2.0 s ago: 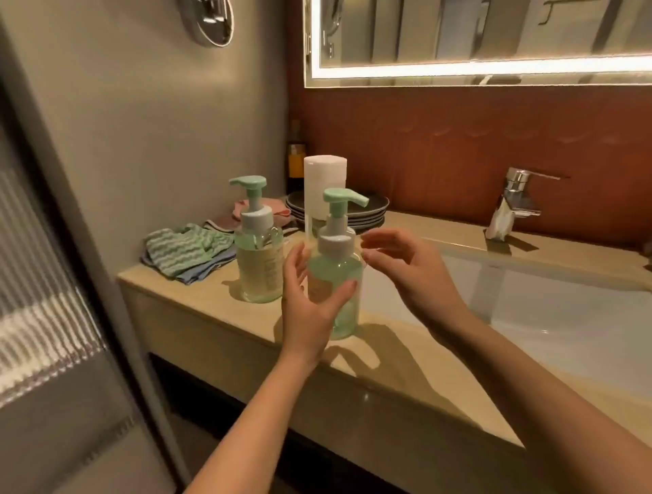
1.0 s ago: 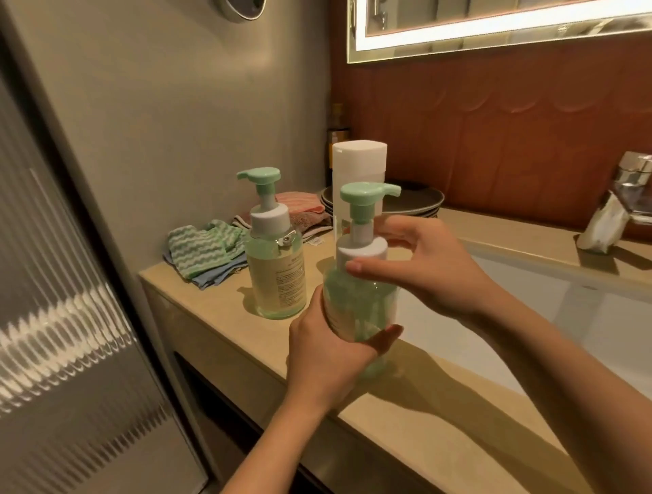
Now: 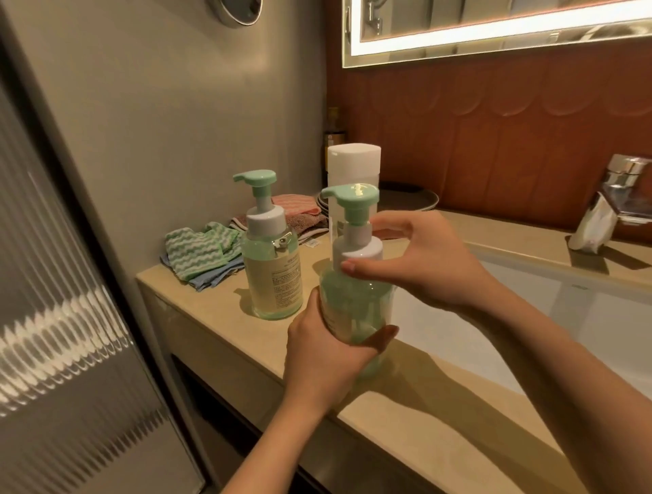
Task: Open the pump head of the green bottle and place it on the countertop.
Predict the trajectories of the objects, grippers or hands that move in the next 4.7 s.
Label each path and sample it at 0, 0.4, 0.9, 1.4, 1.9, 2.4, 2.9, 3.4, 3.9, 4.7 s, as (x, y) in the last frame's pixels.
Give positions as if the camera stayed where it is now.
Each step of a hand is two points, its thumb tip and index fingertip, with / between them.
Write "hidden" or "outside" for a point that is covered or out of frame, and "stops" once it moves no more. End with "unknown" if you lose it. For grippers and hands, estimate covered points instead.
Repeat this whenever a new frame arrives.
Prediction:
green translucent bottle: (357, 314) (356, 317) (357, 318) (356, 317) (358, 317) (358, 316) (357, 314) (357, 312) (357, 310) (347, 304)
green and white pump head: (357, 226) (357, 227) (361, 228) (363, 227) (364, 227) (362, 226) (378, 202) (448, 186) (481, 199) (413, 213)
left hand: (401, 333)/(353, 286) (396, 330)/(353, 290) (399, 331)/(355, 289) (404, 329)/(354, 283) (404, 332)/(354, 285) (402, 331)/(355, 287) (404, 335)/(351, 284) (400, 332)/(358, 292) (401, 333)/(355, 292) (394, 325)/(333, 274)
right hand: (335, 263)/(339, 229) (319, 275)/(348, 233) (320, 275)/(339, 227) (327, 268)/(330, 225) (336, 269)/(335, 229) (334, 263)/(336, 229) (340, 235)/(394, 148) (424, 182)/(456, 150) (469, 188)/(477, 186) (393, 246)/(406, 201)

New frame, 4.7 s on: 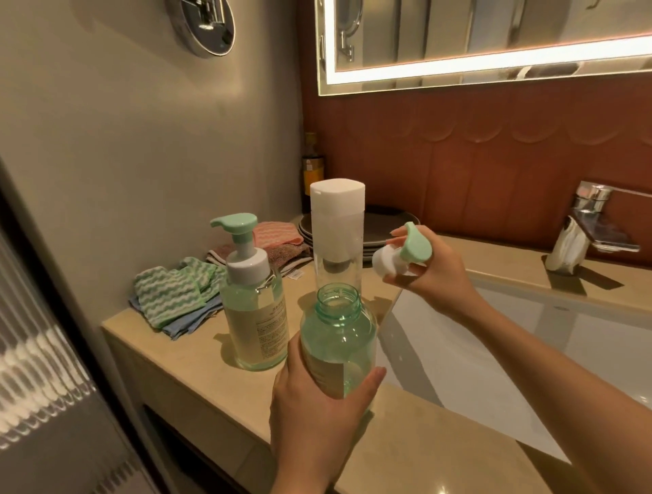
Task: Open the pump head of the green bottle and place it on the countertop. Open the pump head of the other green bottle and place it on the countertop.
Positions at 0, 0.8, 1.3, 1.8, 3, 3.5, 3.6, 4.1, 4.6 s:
green translucent bottle: (338, 354) (338, 349) (342, 347) (333, 336) (289, 328) (283, 328) stops
green and white pump head: (401, 255) (362, 269) (362, 273) (362, 273) (362, 273) hidden hidden hidden hidden
green translucent bottle: (256, 321) (256, 321) (256, 321) (256, 321) (214, 375) (350, 377) (349, 375) (355, 369) (356, 368)
green and white pump head: (244, 249) (244, 249) (244, 249) (244, 249) (244, 249) (349, 291) (349, 288) (351, 284) (348, 279)
left hand: (390, 380)/(322, 322) (393, 379)/(319, 309) (385, 377)/(319, 320) (379, 362)/(291, 313) (263, 392)/(211, 320) (393, 398)/(334, 330) (397, 395)/(333, 325) (402, 397)/(330, 334) (408, 398)/(329, 329)
right hand: (380, 280)/(391, 234) (352, 270)/(363, 253) (370, 253)/(384, 244) (380, 258)/(376, 251) (275, 296)/(309, 248) (332, 313)/(339, 294) (322, 324)/(344, 289) (313, 330)/(327, 283) (305, 334)/(326, 272)

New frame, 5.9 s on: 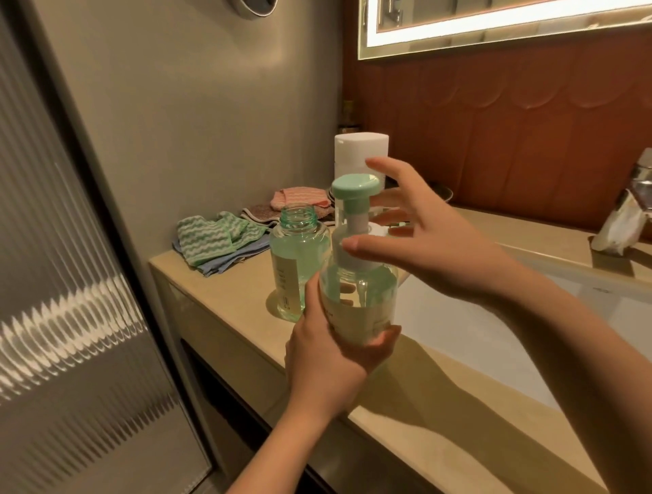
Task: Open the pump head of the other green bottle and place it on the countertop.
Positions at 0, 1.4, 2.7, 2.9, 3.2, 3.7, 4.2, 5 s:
green and white pump head: (358, 221) (354, 222) (358, 223) (358, 222) (376, 186) (463, 153) (502, 156) (453, 231)
left hand: (408, 336)/(340, 264) (403, 328)/(338, 266) (403, 332)/(337, 271) (404, 330)/(337, 267) (405, 332)/(335, 266) (406, 337)/(342, 267) (407, 336)/(339, 266) (400, 326)/(322, 260)
right hand: (334, 245)/(362, 150) (336, 261)/(338, 159) (313, 250)/(390, 109) (321, 245)/(384, 114) (346, 206)/(403, 96) (454, 141)/(478, 120) (496, 143)/(520, 146) (442, 220)/(475, 222)

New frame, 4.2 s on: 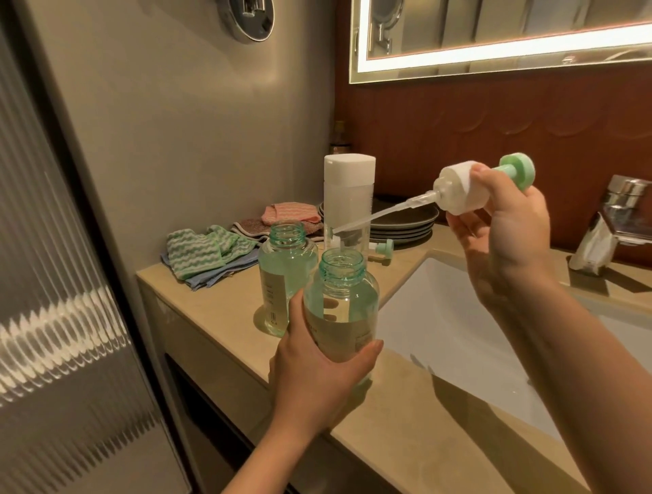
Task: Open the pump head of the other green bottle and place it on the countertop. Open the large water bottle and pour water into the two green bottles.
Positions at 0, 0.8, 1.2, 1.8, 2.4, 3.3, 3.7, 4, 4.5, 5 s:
green translucent bottle: (342, 312) (339, 311) (330, 303) (328, 303) (325, 300) (324, 298) (326, 297) (324, 296) (325, 299) (335, 301)
green and white pump head: (477, 183) (446, 258) (402, 257) (377, 261) (364, 263) (357, 264) (367, 264) stops
large clear water bottle: (347, 217) (347, 217) (347, 217) (319, 219) (305, 216) (305, 216) (305, 216) (306, 220) (322, 223) (415, 221)
white bottle cap: (349, 169) (349, 169) (349, 169) (349, 169) (349, 169) (349, 169) (349, 169) (349, 169) (323, 170) (430, 117)
left hand: (390, 352)/(326, 282) (384, 342)/(310, 276) (377, 340)/(299, 273) (380, 344)/(306, 273) (380, 348)/(299, 276) (375, 339)/(293, 274) (377, 322)/(286, 272) (378, 322)/(284, 272) (376, 344)/(291, 273) (374, 332)/(303, 274)
right hand: (474, 170)/(497, 172) (426, 239)/(458, 241) (383, 242)/(409, 247) (351, 246)/(376, 253) (344, 258)/(363, 252) (352, 251)/(370, 235) (324, 201)/(338, 185) (299, 238)/(302, 189) (297, 228)/(315, 192) (382, 185)/(416, 147)

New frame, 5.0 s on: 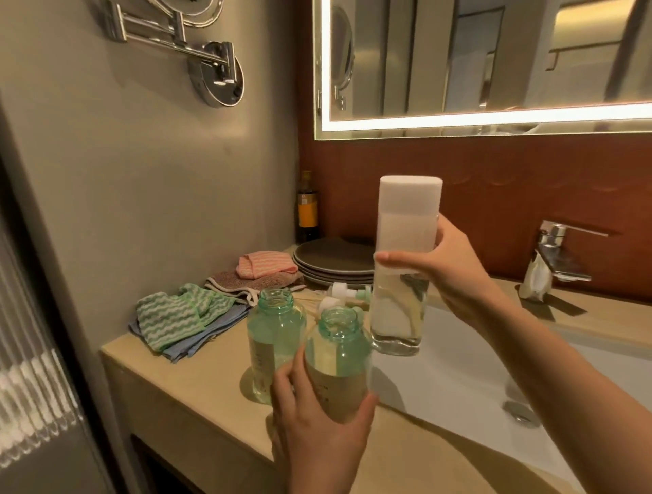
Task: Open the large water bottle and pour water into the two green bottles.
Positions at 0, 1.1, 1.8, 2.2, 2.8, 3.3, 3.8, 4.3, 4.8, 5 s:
large clear water bottle: (401, 280) (447, 406) (447, 401) (445, 400) (446, 404) (448, 401) (447, 399) (446, 399) (444, 384) (444, 385)
white bottle cap: (410, 196) (475, 318) (475, 325) (449, 307) (464, 312) (470, 318) (468, 308) (453, 296) (622, 433) outside
left hand: (377, 391)/(300, 339) (511, 475)/(410, 365) (506, 492)/(429, 400) (508, 487)/(419, 384) (514, 487)/(435, 402) (507, 484)/(424, 388) (510, 491)/(416, 382) (509, 484)/(413, 380) (506, 486)/(438, 414) outside/(438, 410)
right hand: (377, 257)/(396, 215) (481, 300)/(468, 245) (425, 341)/(398, 282) (378, 302)/(463, 317) (397, 289)/(416, 281) (429, 328)/(394, 291) (429, 315)/(414, 271) (411, 315)/(436, 272) outside/(546, 363) outside/(520, 441)

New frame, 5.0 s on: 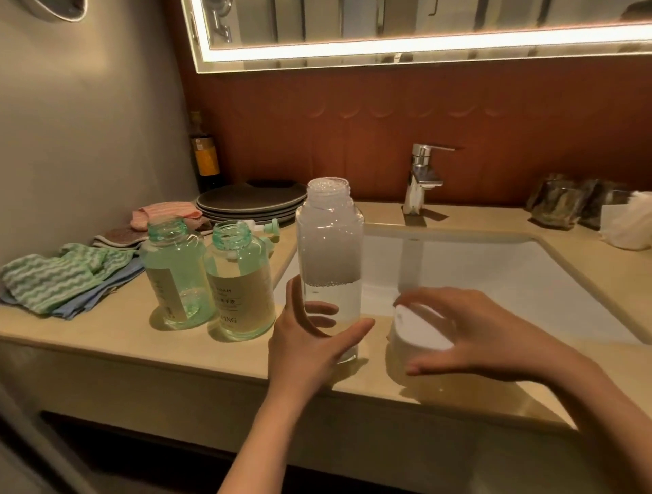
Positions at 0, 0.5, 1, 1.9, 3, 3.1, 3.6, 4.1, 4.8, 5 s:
green translucent bottle: (239, 283) (239, 283) (239, 283) (244, 275) (254, 276) (255, 275) (260, 275) stops
large clear water bottle: (330, 270) (332, 272) (330, 265) (316, 205) (306, 212) (306, 213) (307, 209) (313, 206) (317, 202) (317, 202)
white bottle cap: (422, 339) (391, 348) stops
left hand: (380, 325)/(326, 288) (371, 315)/(320, 284) (356, 321)/(318, 270) (292, 291)/(210, 249) (294, 298)/(228, 251) (296, 299)/(230, 250) (301, 301)/(236, 250) stops
right hand: (396, 365)/(382, 293) (359, 337)/(365, 251) (285, 304)/(337, 208) (290, 240)/(312, 143) (314, 253)/(280, 181) (316, 252)/(280, 182) (316, 246)/(279, 179) (321, 240)/(282, 173) stops

